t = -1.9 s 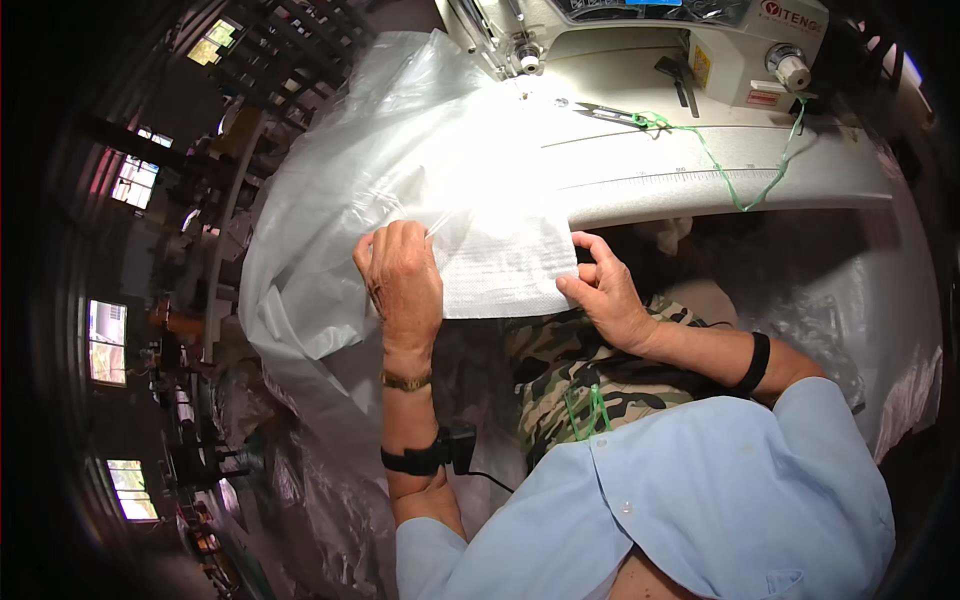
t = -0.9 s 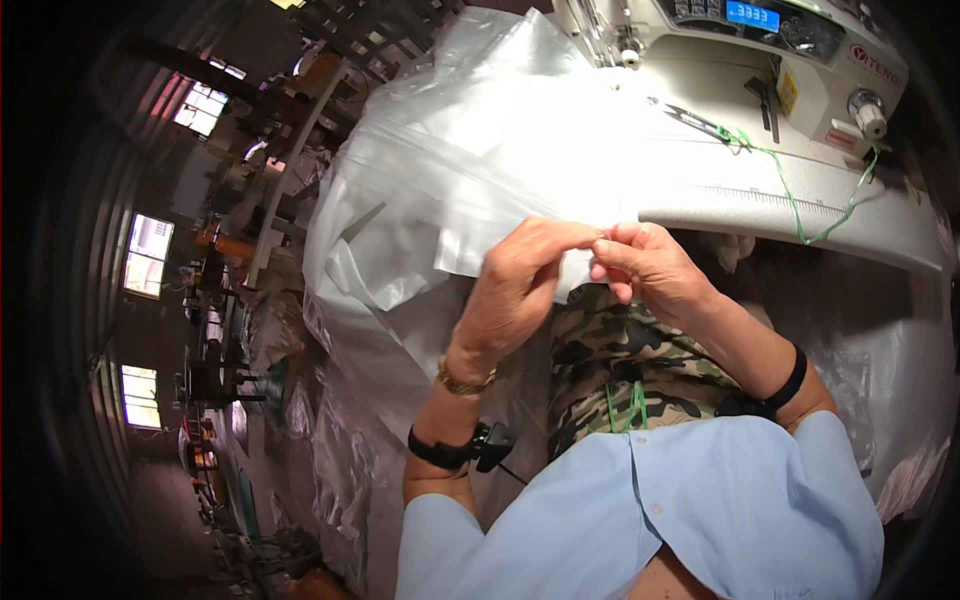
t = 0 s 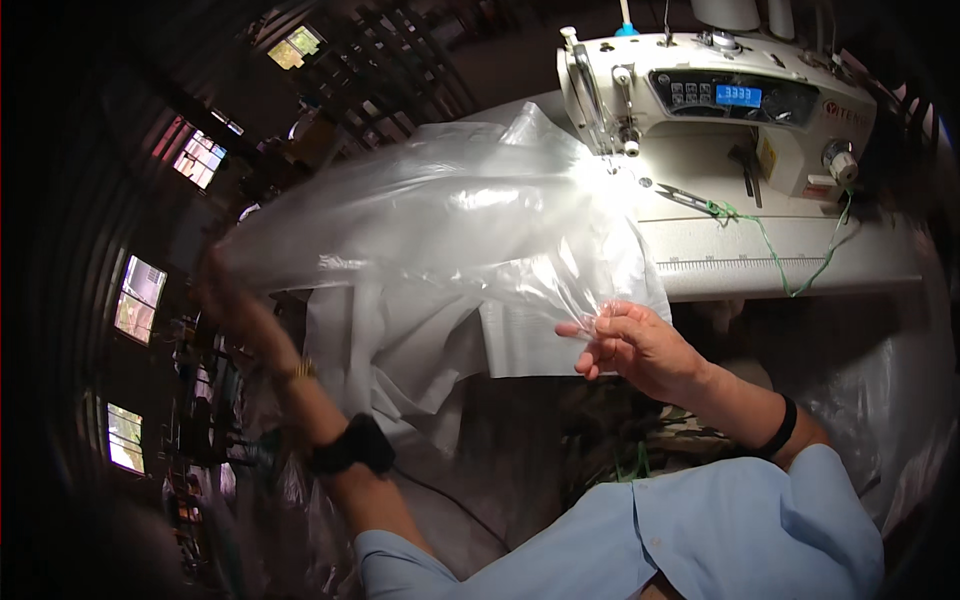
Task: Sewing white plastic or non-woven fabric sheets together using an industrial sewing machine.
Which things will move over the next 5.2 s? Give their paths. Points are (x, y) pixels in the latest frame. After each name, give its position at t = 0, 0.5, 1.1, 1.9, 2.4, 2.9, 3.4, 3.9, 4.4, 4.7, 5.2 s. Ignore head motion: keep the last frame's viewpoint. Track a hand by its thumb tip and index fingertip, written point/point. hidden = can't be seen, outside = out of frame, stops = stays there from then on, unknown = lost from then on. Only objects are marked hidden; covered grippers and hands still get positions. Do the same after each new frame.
clear plastic sheet: (427, 225) (453, 299) (492, 328) (505, 297) (506, 306) (503, 304) (489, 298) (479, 300) (486, 310) stops
white fabric sheet: (502, 300) (502, 300) (502, 300) (502, 300) (564, 337) (564, 337) (547, 323) (541, 316) (539, 333) stops
left hand: (228, 273)/(220, 258) (352, 431)/(352, 419) (620, 374)/(613, 342) (639, 359)/(637, 353) (656, 370)/(657, 364) (657, 390)/(660, 382) (585, 355)/(615, 338) (562, 384)/(556, 357) (621, 354)/(627, 350) (629, 359)/(623, 346) (621, 359)/(618, 347)
right hand: (591, 322)/(585, 335) (620, 361)/(624, 375) (634, 333)/(635, 351) (647, 314)/(653, 303) (658, 343)/(646, 357) (660, 335)/(648, 366) (663, 342)/(664, 369) (632, 367)/(630, 391) (634, 375)/(638, 397) (639, 378)/(659, 386) (638, 377)/(662, 374)

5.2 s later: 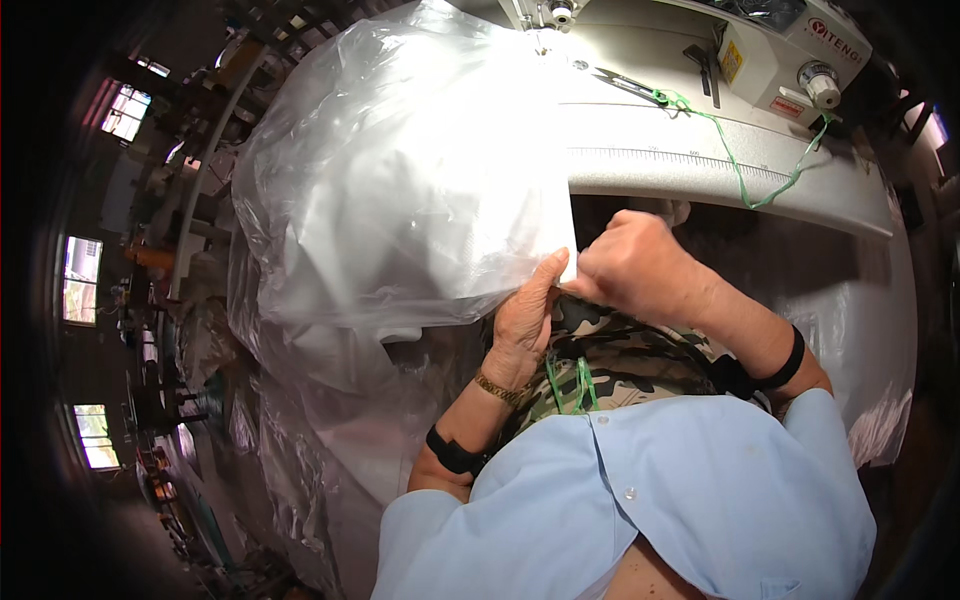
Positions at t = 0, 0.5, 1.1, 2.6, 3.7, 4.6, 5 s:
clear plastic sheet: (398, 180) (415, 163) (398, 144) (360, 132) (338, 153) (312, 145) (324, 172)
white fabric sheet: (450, 202) (464, 194) (441, 180) (371, 181) (369, 197) (373, 171) (377, 198)
thread snips on green cord: (630, 85) (630, 85) (630, 85) (630, 85) (551, 85) (667, 84) (667, 84)
left hand: (560, 252)/(558, 239) (603, 317)/(619, 290) (544, 278)/(552, 267) (535, 95)/(537, 91) (437, 104)/(442, 100) (480, 45)/(467, 54) (550, 204)/(518, 118)
right hand: (579, 273)/(608, 274) (566, 229)/(587, 258) (547, 218)/(576, 217) (561, 108)/(554, 93) (543, 88)/(554, 79) (521, 145)/(525, 109) (556, 100)/(526, 100)

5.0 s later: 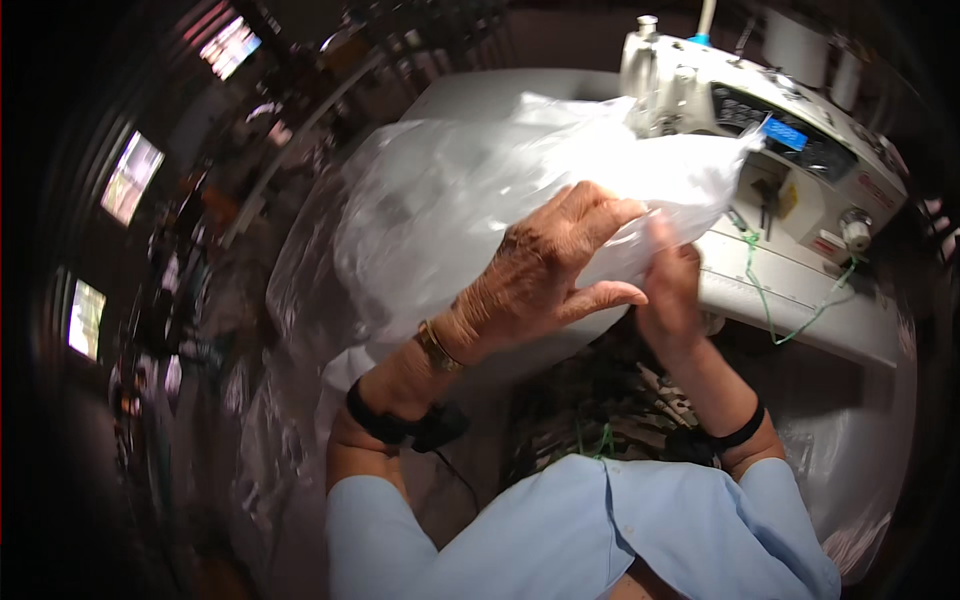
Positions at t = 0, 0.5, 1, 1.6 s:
clear plastic sheet: (465, 210) (456, 218) (350, 265) (445, 314)
white fabric sheet: (502, 247) (494, 308) (478, 302) (487, 280)
left hand: (634, 295)/(630, 226) (344, 304)/(342, 294) (123, 346)/(126, 331) (420, 541)/(412, 533)
right hand: (655, 217)/(631, 208) (667, 143)/(646, 130) (634, 172)/(620, 165) (612, 184)/(594, 177)

